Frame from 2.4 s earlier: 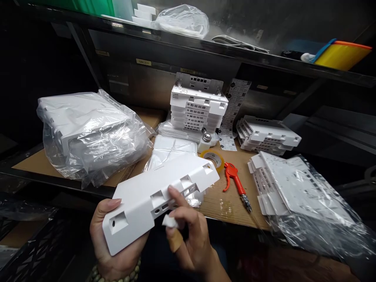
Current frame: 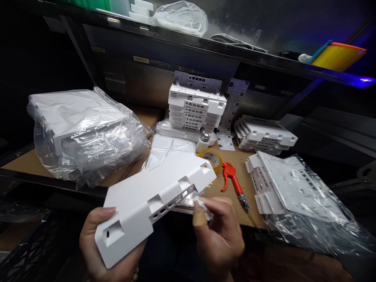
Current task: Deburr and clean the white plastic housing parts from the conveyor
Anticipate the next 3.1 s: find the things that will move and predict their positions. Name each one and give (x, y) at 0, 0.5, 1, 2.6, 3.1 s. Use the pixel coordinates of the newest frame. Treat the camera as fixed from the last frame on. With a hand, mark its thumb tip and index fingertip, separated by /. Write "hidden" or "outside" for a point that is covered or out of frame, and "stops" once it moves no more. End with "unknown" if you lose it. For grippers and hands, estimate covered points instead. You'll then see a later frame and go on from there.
white plastic housing cover: (155, 198) (160, 198) (164, 194) (169, 190) (172, 189)
small white wiping pad: (201, 205) (191, 207) (186, 226) (143, 231) (195, 212)
right hand: (198, 205)/(198, 202) (188, 213)/(187, 203) (182, 232)/(180, 222) (155, 233)/(143, 228) (195, 214)/(193, 212)

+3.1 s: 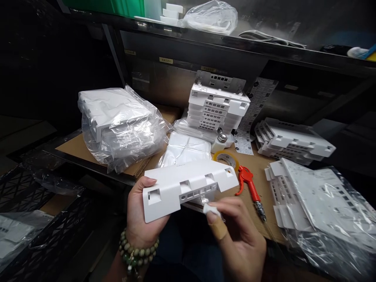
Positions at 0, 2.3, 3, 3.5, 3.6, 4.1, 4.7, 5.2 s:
white plastic housing cover: (188, 185) (192, 181) (186, 174) (192, 199) (198, 200) (203, 212) (201, 193) (207, 186)
small white wiping pad: (211, 210) (204, 206) (248, 201) (260, 196) (259, 197) (268, 206) (279, 202) (265, 199)
left hand: (159, 180)/(166, 165) (165, 179)/(167, 161) (154, 181)/(151, 162) unknown
right hand: (211, 212)/(210, 209) (203, 209)/(204, 206) (243, 203)/(250, 200) (261, 198)/(251, 193) (263, 200)/(255, 196) (273, 207)/(261, 203) (278, 206)/(277, 200) (260, 203)/(261, 193)

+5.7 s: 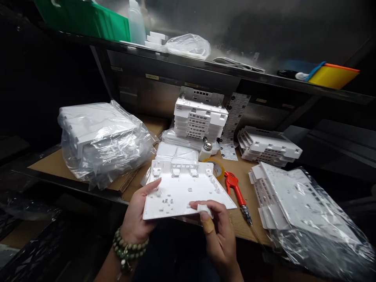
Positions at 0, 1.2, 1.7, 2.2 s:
white plastic housing cover: (185, 190) (163, 190) (157, 198) (166, 218)
small white wiping pad: (204, 209) (228, 198) (230, 196) (228, 187)
left hand: (163, 177)/(173, 176) (133, 173)/(147, 176) (135, 185)/(139, 188) (143, 210)/(132, 191)
right hand: (206, 213)/(203, 205) (231, 201)/(230, 196) (231, 197)/(228, 192) (233, 188)/(231, 183)

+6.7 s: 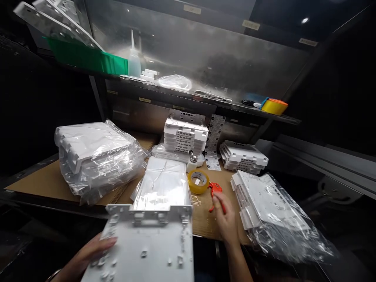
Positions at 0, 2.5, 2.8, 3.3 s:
white plastic housing cover: (144, 249) hidden (180, 249) (149, 234)
left hand: (124, 229)/(126, 237) (168, 197)/(166, 196) (171, 199)/(169, 197) (168, 188)/(166, 185)

